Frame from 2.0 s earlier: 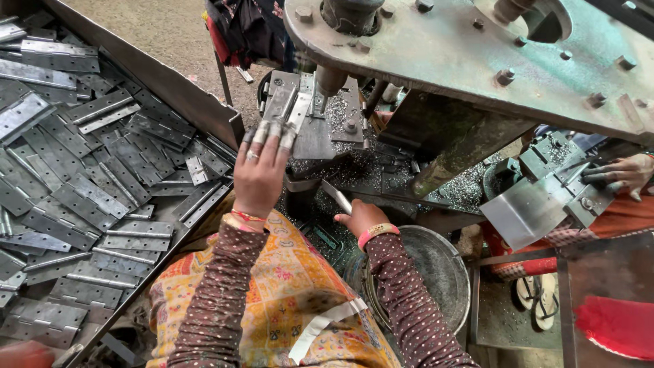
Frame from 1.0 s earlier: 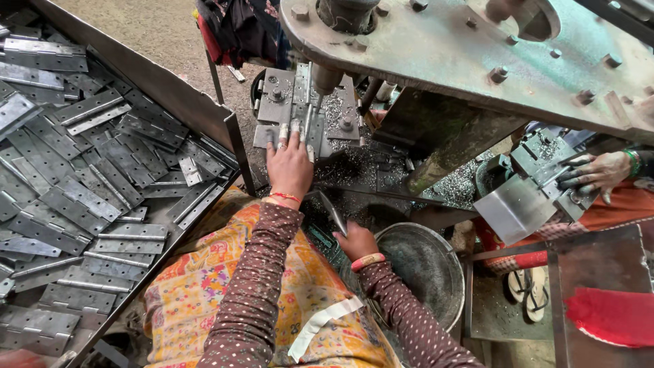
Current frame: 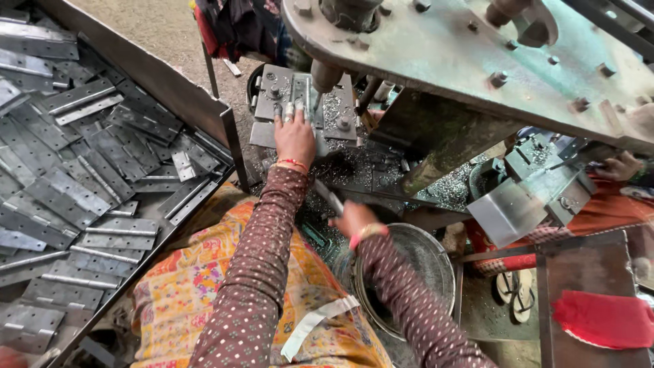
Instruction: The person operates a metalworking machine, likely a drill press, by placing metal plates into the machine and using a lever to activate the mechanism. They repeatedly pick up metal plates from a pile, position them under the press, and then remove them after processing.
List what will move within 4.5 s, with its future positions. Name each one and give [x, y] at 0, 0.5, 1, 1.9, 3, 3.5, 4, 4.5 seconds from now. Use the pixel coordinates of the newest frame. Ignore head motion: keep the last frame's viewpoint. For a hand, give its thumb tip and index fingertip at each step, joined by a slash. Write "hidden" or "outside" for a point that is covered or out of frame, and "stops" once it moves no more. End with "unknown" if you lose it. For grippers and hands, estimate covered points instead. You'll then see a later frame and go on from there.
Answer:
metal press lever: [330, 198] [333, 195] [328, 193] [336, 197] [330, 213] [330, 199] [329, 189] [332, 209]
steel hinge: [306, 100] [307, 93] [305, 116] [295, 133] [289, 105] [289, 111] [302, 128] [304, 124]
left hand: [307, 127]/[305, 122] [304, 119]/[303, 120] [304, 145]/[302, 146] [307, 152]/[283, 143] [293, 129]/[290, 122] [289, 122]/[275, 111] [310, 135]/[300, 137] [311, 132]/[302, 135]
right hand: [332, 223]/[347, 218] [333, 218]/[350, 211] [334, 196]/[352, 194] [347, 185]/[365, 180] [332, 230]/[345, 227] [330, 223]/[346, 213] [329, 214]/[346, 203] [331, 230]/[347, 224]

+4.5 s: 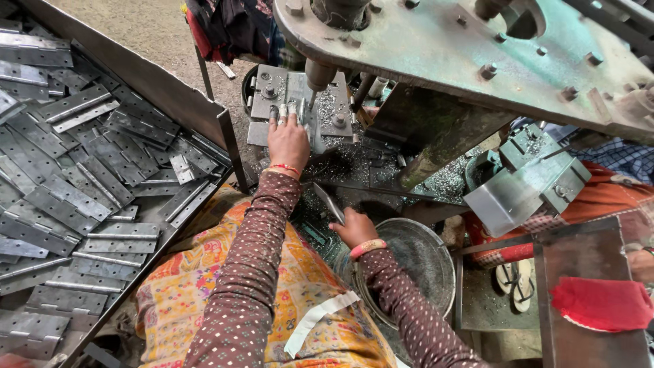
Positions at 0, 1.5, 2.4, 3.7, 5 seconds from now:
metal press lever: [330, 204] [330, 190] [342, 200] [330, 199] [333, 201]
steel hinge: [299, 121] [299, 91] [300, 90] [300, 90] hidden
steel hinge: [181, 169] [181, 169] [176, 168] [299, 138] [302, 119]
left hand: [306, 128]/[297, 132] [299, 127]/[302, 114] [181, 171]/[170, 167] [319, 164]/[299, 144] [303, 143]/[299, 137]
right hand: [330, 225]/[345, 219] [334, 212]/[349, 206] [340, 216]/[356, 213] [331, 221]/[349, 216] [336, 226]/[351, 218]

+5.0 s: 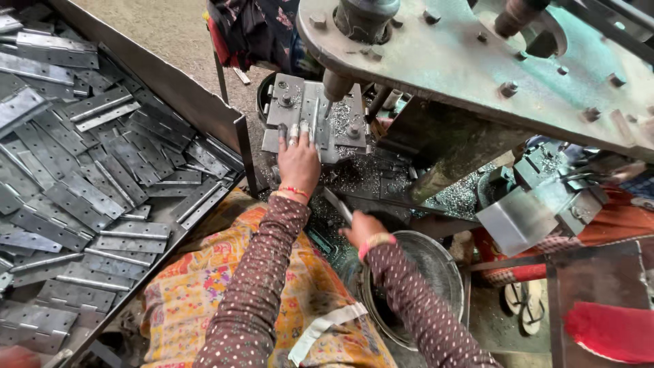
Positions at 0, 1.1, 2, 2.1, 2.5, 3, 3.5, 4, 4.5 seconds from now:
steel hinge: [313, 125] [311, 100] [312, 132] [304, 136] [311, 137] [311, 129] [307, 122] [310, 113] [312, 104]
left hand: [312, 148]/[309, 142] [308, 127]/[306, 134] [320, 150]/[309, 125] [316, 153]/[295, 150] [311, 156]/[308, 150] [309, 148]/[306, 143] [307, 143]/[304, 138] [313, 137]/[308, 139] [311, 139]/[308, 141]
right hand: [341, 232]/[357, 225] [336, 229]/[351, 226] [353, 196]/[365, 190] [352, 197]/[364, 192] [331, 231]/[351, 212] [337, 225]/[348, 218] [338, 222]/[351, 215] stops

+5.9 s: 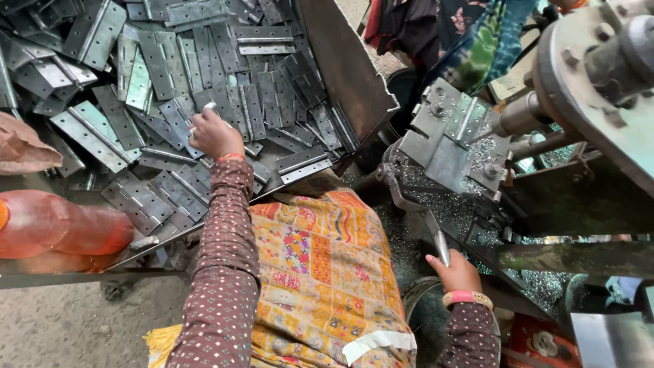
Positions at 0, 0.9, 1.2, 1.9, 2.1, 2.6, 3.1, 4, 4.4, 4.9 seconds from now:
metal press lever: [438, 241] [431, 238] [433, 236] [415, 247] [423, 236] [421, 239] [420, 239] [452, 235] [453, 241] [446, 237]
steel hinge: [186, 125] [303, 117] [466, 153] [472, 168] [475, 165] [480, 146] [486, 134] [476, 181] [496, 166] [460, 172]
left hand: [228, 126]/[206, 111] [285, 126]/[279, 100] [435, 150]/[425, 137] [440, 175]/[439, 167] [440, 180]/[437, 171] [442, 170]/[440, 161] [446, 164]/[443, 159] [441, 198]/[446, 183] [483, 181]/[476, 176] [439, 193]/[440, 174]
right hand: [428, 255]/[442, 262] [423, 257]/[439, 260] [423, 256]/[441, 260] [409, 263]/[421, 267] [415, 258]/[430, 260] [413, 255]/[427, 259] [411, 261]/[422, 266] [470, 229]/[488, 233] [478, 234]/[498, 236] [458, 233]/[480, 236]

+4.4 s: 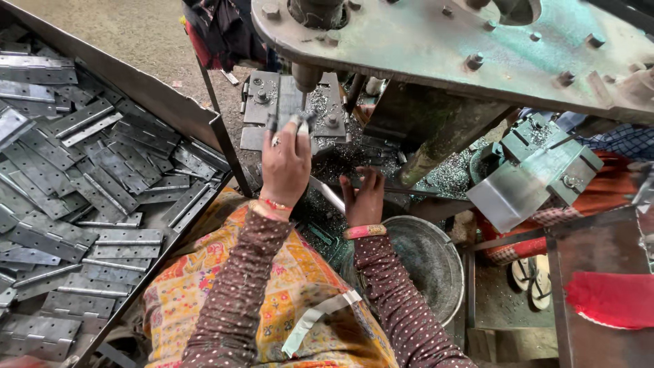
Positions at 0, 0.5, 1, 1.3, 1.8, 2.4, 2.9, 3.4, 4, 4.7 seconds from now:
metal press lever: [329, 195] [327, 195] [329, 206] [327, 207] [326, 196] [330, 210] [339, 203] [342, 203] [330, 197] [329, 209]
steel hinge: [290, 121] [297, 138] [297, 123] [292, 115] [294, 100] [297, 88] [296, 95] [296, 95] [296, 95] [293, 91]
steel hinge: [108, 194] [108, 194] [108, 194] [108, 194] [108, 194] [108, 194] [108, 194] [99, 191] [290, 141] [289, 136]
left hand: [310, 136]/[302, 135] [301, 163]/[295, 147] [293, 149]/[292, 140] [292, 138]/[289, 130] [296, 127]/[294, 125] [298, 123]/[298, 126] [178, 169]/[168, 166] [115, 193]/[83, 185] [305, 159]/[290, 145] [297, 156]/[293, 149]
right hand: [342, 178]/[361, 170] [333, 186]/[353, 178] [332, 229]/[346, 219] [327, 228]/[341, 220] [329, 218]/[343, 211] [332, 229]/[344, 226] [339, 220]/[355, 217] [341, 221]/[357, 217] [331, 219]/[348, 211] [332, 228]/[347, 223]

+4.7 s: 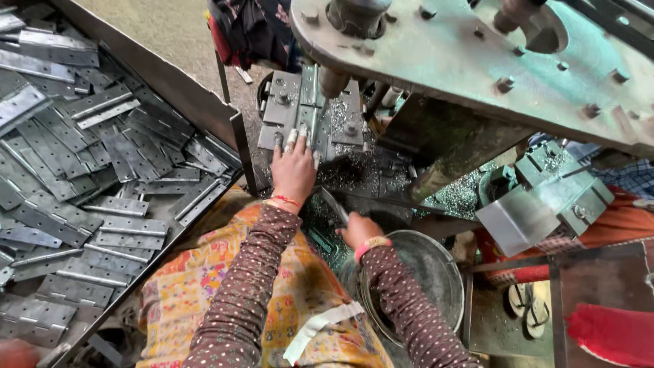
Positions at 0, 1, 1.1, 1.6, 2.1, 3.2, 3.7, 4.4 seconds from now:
metal press lever: [336, 208] [335, 204] [341, 201] [337, 206] [345, 196] [336, 214] stops
steel hinge: [310, 131] [314, 94] [319, 98] [314, 85] [323, 156] [312, 127] [315, 114] [315, 106]
left hand: [312, 152]/[308, 145] [315, 134]/[313, 134] [314, 129]/[313, 128] [308, 115]/[308, 117] [316, 169]/[316, 163] [310, 145]/[308, 139] [315, 137]/[312, 135] [313, 147]/[313, 145]
right hand: [338, 227]/[353, 223] [335, 228]/[349, 226] [339, 218]/[355, 215] [337, 228]/[352, 224] [352, 180]/[369, 175] [332, 234]/[348, 218] [338, 230]/[352, 225] [334, 237]/[346, 233]

